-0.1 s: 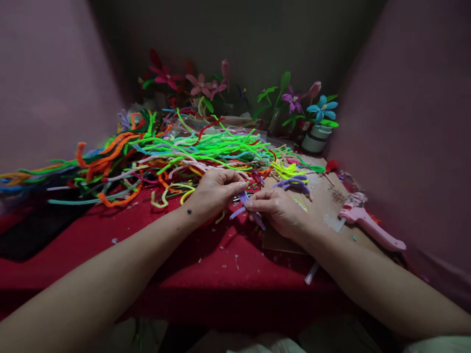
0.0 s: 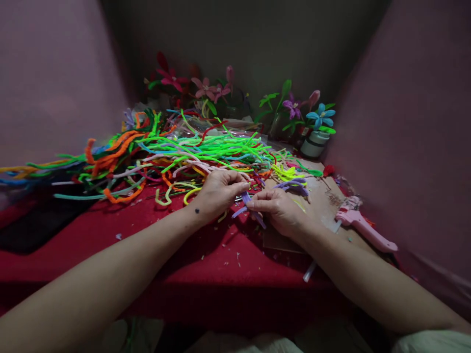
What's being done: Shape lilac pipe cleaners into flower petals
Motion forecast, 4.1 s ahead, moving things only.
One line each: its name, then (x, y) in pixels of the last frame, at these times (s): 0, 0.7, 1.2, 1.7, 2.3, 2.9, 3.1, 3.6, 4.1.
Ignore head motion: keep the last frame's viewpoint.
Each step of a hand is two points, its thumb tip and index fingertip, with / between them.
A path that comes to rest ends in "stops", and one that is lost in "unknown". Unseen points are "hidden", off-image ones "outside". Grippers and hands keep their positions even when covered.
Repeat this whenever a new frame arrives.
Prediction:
lilac pipe cleaner petal: (247, 201) (255, 190) (266, 181) (260, 182) (255, 185) (252, 189) (253, 189) (262, 177) (258, 180)
left hand: (253, 188)/(248, 195) (247, 174)/(249, 184) (248, 181)/(250, 181) (252, 190)/(249, 194) (259, 194)/(253, 192) (254, 192)/(249, 201) (258, 190)/(251, 198) (264, 184)/(258, 193) (256, 185)/(255, 184)
right hand: (247, 206)/(254, 216) (255, 197)/(267, 207) (262, 186)/(264, 194) (260, 187)/(262, 191) (253, 190)/(257, 194) (254, 184)/(256, 201) (259, 183)/(260, 200) (262, 178)/(265, 181) (255, 182)/(257, 188)

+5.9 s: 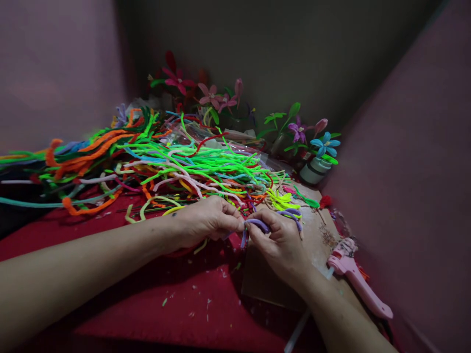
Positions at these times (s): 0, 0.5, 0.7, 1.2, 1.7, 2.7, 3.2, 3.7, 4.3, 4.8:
lilac pipe cleaner petal: (251, 225) (257, 221) (256, 219) (248, 230) (252, 233) (255, 223) (261, 218) stops
left hand: (245, 228)/(238, 235) (242, 232)/(237, 237) (240, 219)/(237, 222) (243, 226)/(240, 249) (242, 237)/(235, 248) (246, 230)/(244, 243) (241, 230)/(241, 233) (181, 211)/(186, 209) outside (20, 121)/(13, 115)
right hand: (251, 225)/(248, 233) (246, 226)/(251, 234) (247, 224)/(253, 231) (248, 232)/(248, 232) (246, 239)/(244, 242) (250, 226)/(250, 230) unknown

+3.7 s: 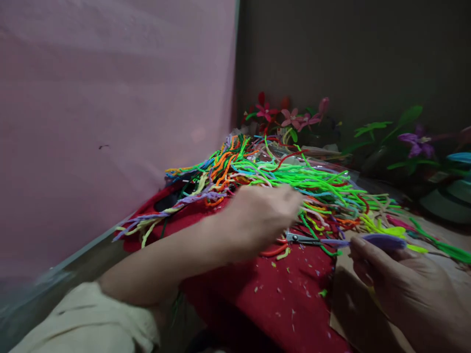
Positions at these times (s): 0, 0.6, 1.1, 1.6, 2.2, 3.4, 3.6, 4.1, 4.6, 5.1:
lilac pipe cleaner petal: (370, 241) (365, 240) (363, 241) (354, 240) (356, 238) (350, 237) (350, 236) (352, 233) (347, 212) (396, 238)
lilac and pale yellow pipe cleaner bundle: (166, 212) (175, 150) (189, 166) (185, 164) hidden (182, 164) stops
left hand: (282, 213)/(282, 213) (165, 170)/(163, 171) (198, 149)/(194, 146) (175, 183)/(171, 189) (255, 144)/(250, 145) (344, 250)/(345, 266) (345, 242)/(344, 264) (332, 247)/(324, 253) (354, 230)/(334, 231) (394, 241)/(377, 237)
right hand: (352, 239)/(358, 261) (346, 236)/(358, 263) (345, 238)/(356, 261) (343, 239)/(355, 266) (343, 232)/(350, 251) (349, 237)/(350, 247) (351, 233)/(351, 245) (349, 237)/(360, 251) (368, 265)/(346, 252) (349, 261)/(334, 259)

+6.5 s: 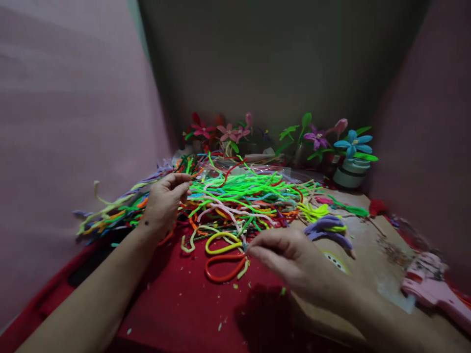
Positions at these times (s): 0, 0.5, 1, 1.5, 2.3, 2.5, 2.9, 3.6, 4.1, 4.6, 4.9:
left hand: (192, 185)/(191, 180) (164, 172)/(163, 169) (164, 190)/(164, 189) (178, 180)/(181, 176) (277, 209)/(277, 212) (280, 208)/(277, 211) (276, 199)/(273, 200) (278, 201)/(273, 204) (281, 200)/(278, 203) (307, 216)/(303, 220) (307, 221)/(305, 223)
right hand: (253, 252)/(252, 266) (251, 282)/(251, 292) (252, 276)/(253, 288) (253, 282)/(252, 287) (253, 280)/(253, 282) (252, 280)/(251, 278) (255, 282)/(252, 280) (257, 277)/(254, 276) (275, 222)/(273, 215) (275, 233)/(271, 239) (265, 248)/(274, 262)

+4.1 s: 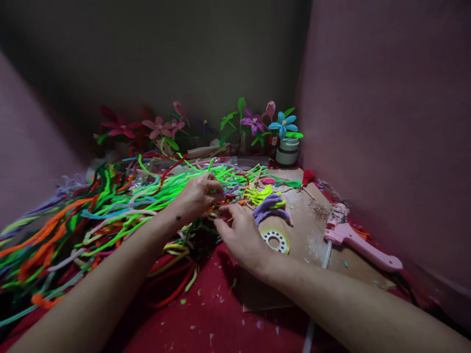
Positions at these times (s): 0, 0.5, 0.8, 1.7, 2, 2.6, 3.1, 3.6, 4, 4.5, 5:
orange and green pipe cleaner bunch: (52, 229) (52, 229) (52, 229) (52, 229) (52, 229) (52, 229) (52, 229) (52, 229) (52, 229) (52, 229) outside
left hand: (224, 194)/(222, 199) (251, 204)/(250, 208) (253, 207)/(253, 210) (242, 202)/(240, 208) (225, 182)/(222, 187) (215, 183)/(218, 181) (97, 208)/(102, 207) (134, 216)/(140, 217) (144, 227)/(150, 227) (58, 225)/(56, 221) (10, 223)/(26, 224)
right hand: (218, 219)/(217, 212) (220, 231)/(215, 239) (205, 253)/(214, 265) (201, 260)/(210, 273) (200, 262)/(210, 274) (200, 265)/(213, 276) (200, 267)/(214, 279) (200, 269)/(210, 285) (202, 269)/(212, 283) (194, 273)/(205, 288) (193, 275)/(200, 286)

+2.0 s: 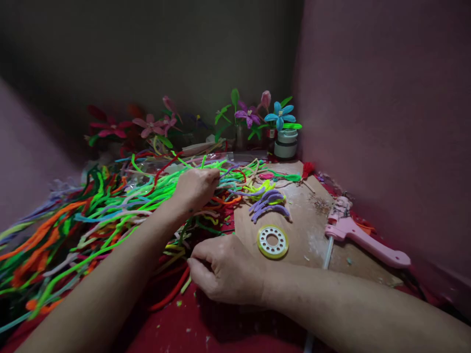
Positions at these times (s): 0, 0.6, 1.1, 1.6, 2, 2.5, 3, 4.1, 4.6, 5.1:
orange and green pipe cleaner bunch: (46, 233) (46, 233) (46, 233) (46, 233) (46, 233) (46, 233) outside outside outside outside
left hand: (219, 180)/(217, 184) (206, 181)/(211, 178) (85, 212)/(92, 210) (126, 218)/(133, 219) (137, 229)/(145, 229) (48, 230)/(47, 226) outside/(16, 231) outside outside outside
right hand: (193, 264)/(204, 277) (192, 268)/(206, 280) (194, 269)/(208, 282) (193, 271)/(204, 288) (195, 271)/(206, 285) (186, 276)/(199, 292) (185, 278)/(194, 289) (200, 228)/(207, 246) unknown

